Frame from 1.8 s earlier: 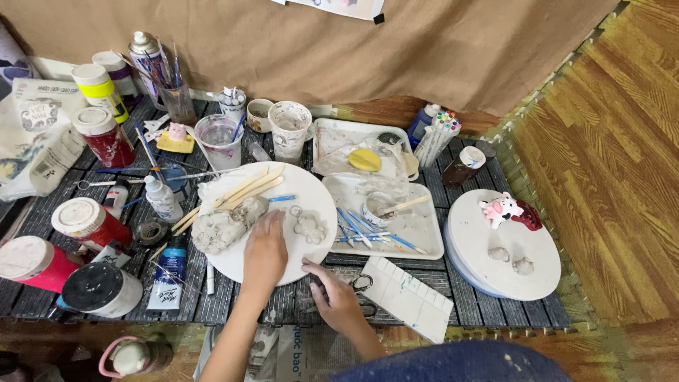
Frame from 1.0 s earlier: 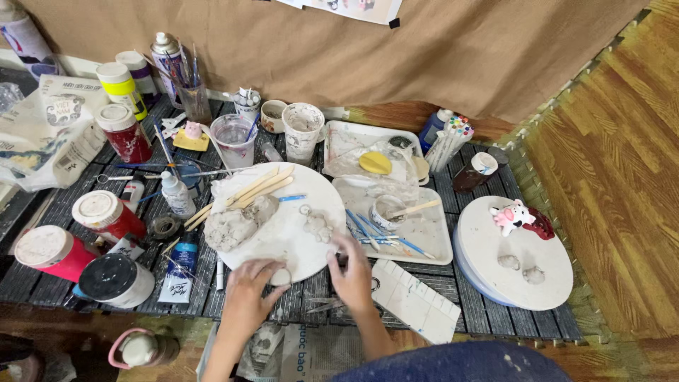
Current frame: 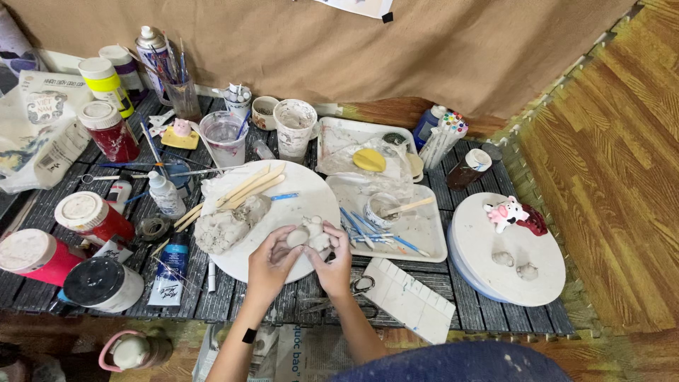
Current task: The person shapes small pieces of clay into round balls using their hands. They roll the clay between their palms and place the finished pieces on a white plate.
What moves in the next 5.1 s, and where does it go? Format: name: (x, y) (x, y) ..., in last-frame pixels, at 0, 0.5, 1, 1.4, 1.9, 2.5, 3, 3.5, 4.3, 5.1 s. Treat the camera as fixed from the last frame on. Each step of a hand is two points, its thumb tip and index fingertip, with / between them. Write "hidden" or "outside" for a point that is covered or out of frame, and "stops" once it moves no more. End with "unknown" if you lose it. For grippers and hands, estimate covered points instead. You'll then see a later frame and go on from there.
small oval gray clay ball: (297, 238) (316, 234) (318, 233) (317, 236) (281, 250) (294, 240) stops
lobed gray clay figure: (316, 236) (325, 244) (326, 245) (326, 246) (315, 229) (318, 221) stops
palm-sized gray clay piece: hidden hidden hidden hidden hidden hidden hidden hidden (303, 211) (284, 270)
left hand: (300, 250)/(294, 228) (316, 249)/(310, 223) (321, 251)/(308, 224) (319, 249)/(312, 225) (286, 260)/(276, 240) (286, 257)/(272, 232) (245, 250)/(213, 223) (252, 247)/(221, 220) (246, 240)/(195, 216) (295, 277)/(287, 257)
right hand: (305, 249)/(324, 229) (309, 248)/(326, 229) (309, 250)/(326, 230) (310, 252)/(328, 233) (308, 245)/(327, 225) (323, 245)/(339, 226) (273, 246)/(269, 226) (216, 211)/(230, 208) (293, 218)/(300, 204) (294, 253)/(291, 255)

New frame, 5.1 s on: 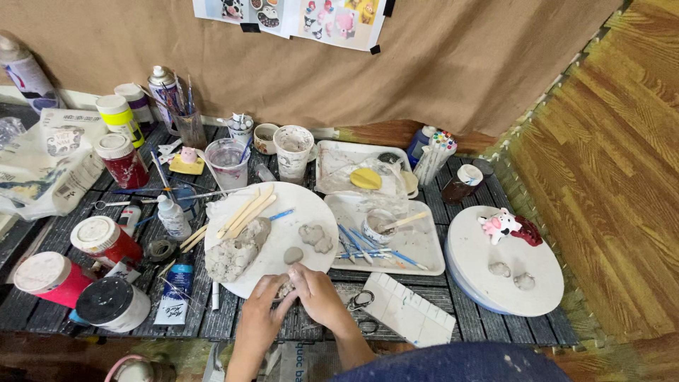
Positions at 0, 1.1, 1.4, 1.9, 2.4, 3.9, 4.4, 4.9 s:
palm-sized gray clay piece: (285, 288) (315, 273) (327, 277) (282, 279) (288, 287) hidden hidden hidden
left hand: (296, 294)/(288, 274) (253, 273)/(250, 265) (233, 249)/(223, 235) (277, 284)/(276, 268) (280, 284)/(284, 274) (275, 280)/(284, 254) (303, 314)/(299, 263) (308, 289)/(299, 256)
right hand: (294, 271)/(292, 273) (317, 273)/(315, 263) (320, 270)/(316, 264) (297, 277)/(287, 269) (307, 271)/(296, 274) (311, 280)/(318, 247) (331, 285)/(325, 249) (320, 281)/(311, 245)

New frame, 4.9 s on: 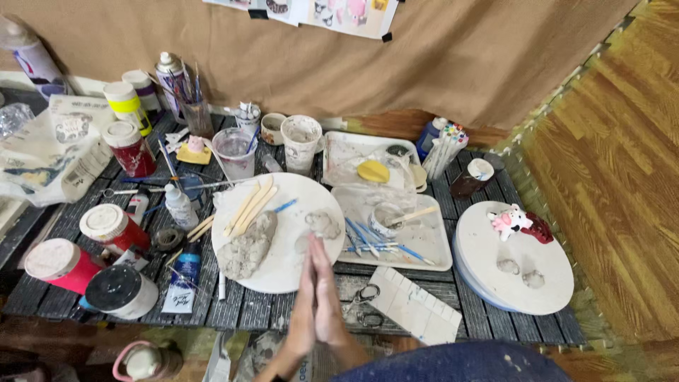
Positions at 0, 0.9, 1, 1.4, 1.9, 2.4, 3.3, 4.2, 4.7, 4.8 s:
palm-sized gray clay piece: hidden hidden hidden hidden hidden hidden (315, 286) (330, 283) stops
left hand: (314, 285)/(306, 252) (308, 295)/(325, 275) (308, 293)/(317, 276) (311, 277)/(318, 245) (314, 293)/(316, 261) (271, 296)/(316, 259) (320, 283)/(319, 272) (300, 280)/(295, 264) (320, 297)/(315, 275) (328, 306)/(322, 275)
right hand: (327, 277)/(318, 241) (388, 285)/(362, 310) (395, 269)/(371, 298) (318, 297)/(327, 266) (332, 305)/(328, 259) (295, 325)/(276, 293) (332, 276)/(313, 271) (360, 261)/(349, 264) (345, 272)/(338, 265) (339, 275)/(328, 270)

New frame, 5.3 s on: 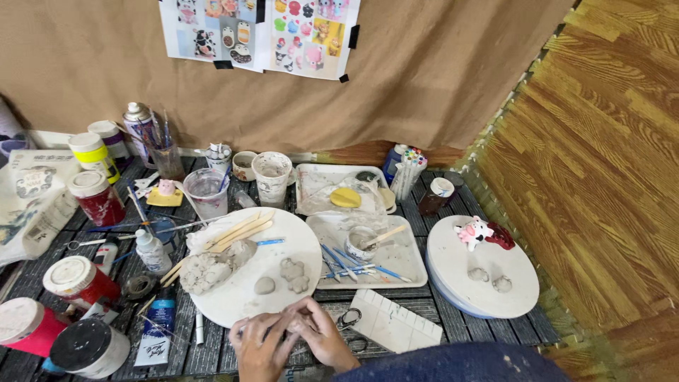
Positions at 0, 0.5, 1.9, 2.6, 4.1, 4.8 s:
palm-sized gray clay piece: (304, 312) (297, 317) (333, 310) hidden hidden hidden
left hand: (299, 335)/(288, 313) (295, 332)/(295, 305) (283, 329)/(275, 311) (276, 326)/(269, 310) (280, 325)/(307, 271) (281, 319)/(314, 272)
right hand: (292, 323)/(289, 310) (289, 327)/(287, 308) (325, 302)/(322, 301) (345, 294)/(332, 295) (308, 329)/(318, 284) (289, 327)/(293, 287)

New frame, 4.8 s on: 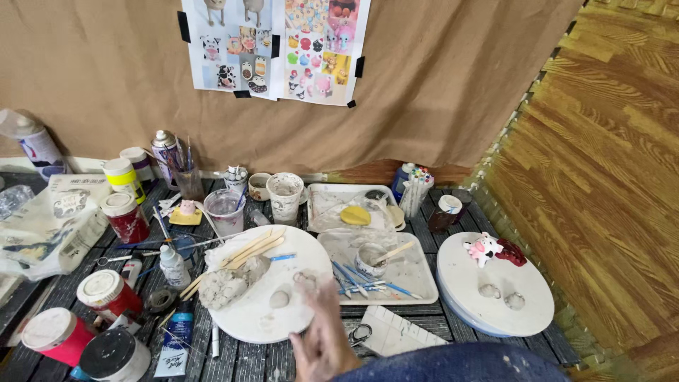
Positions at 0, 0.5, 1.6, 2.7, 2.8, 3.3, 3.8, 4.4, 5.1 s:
palm-sized gray clay piece: hidden (336, 344) (309, 326) (289, 320) (285, 321) (281, 330) (266, 335) (260, 333) (275, 326)
left hand: (293, 330)/(325, 286) (301, 345)/(331, 298) (300, 315)/(315, 299) (295, 337)/(290, 307) (286, 335)/(284, 307) (282, 342)/(269, 314) (270, 345)/(255, 322) (257, 349)/(253, 318) (278, 336)/(271, 316)
right hand: (300, 338)/(305, 299) (325, 336)/(349, 286) (305, 340)/(310, 315) (291, 324)/(291, 302) (287, 328)/(287, 308) (278, 339)/(278, 318) (269, 333)/(264, 324) (256, 342)/(260, 318) (284, 333)/(283, 315)

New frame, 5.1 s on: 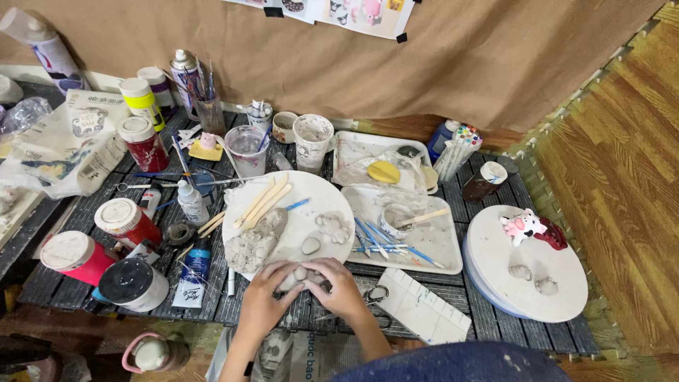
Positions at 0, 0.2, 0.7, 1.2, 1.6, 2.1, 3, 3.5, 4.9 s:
palm-sized gray clay piece: (298, 276) (300, 277) (298, 277) (304, 275) (302, 275) (298, 275) (301, 278) (296, 283) (271, 280)
left hand: (301, 286)/(295, 265) (299, 292)/(295, 263) (298, 293)/(295, 270) (298, 292)/(282, 261) (304, 296)/(292, 267) (299, 293)/(281, 263) (298, 289)/(289, 260) (300, 293)/(293, 272) (297, 296)/(261, 259)
right hand: (307, 283)/(307, 265) (303, 282)/(307, 265) (301, 282)/(303, 267) (301, 285)/(304, 261) (299, 282)/(302, 263) (299, 287)/(303, 262) (304, 287)/(311, 254) (307, 287)/(305, 264) (279, 263)/(263, 231)

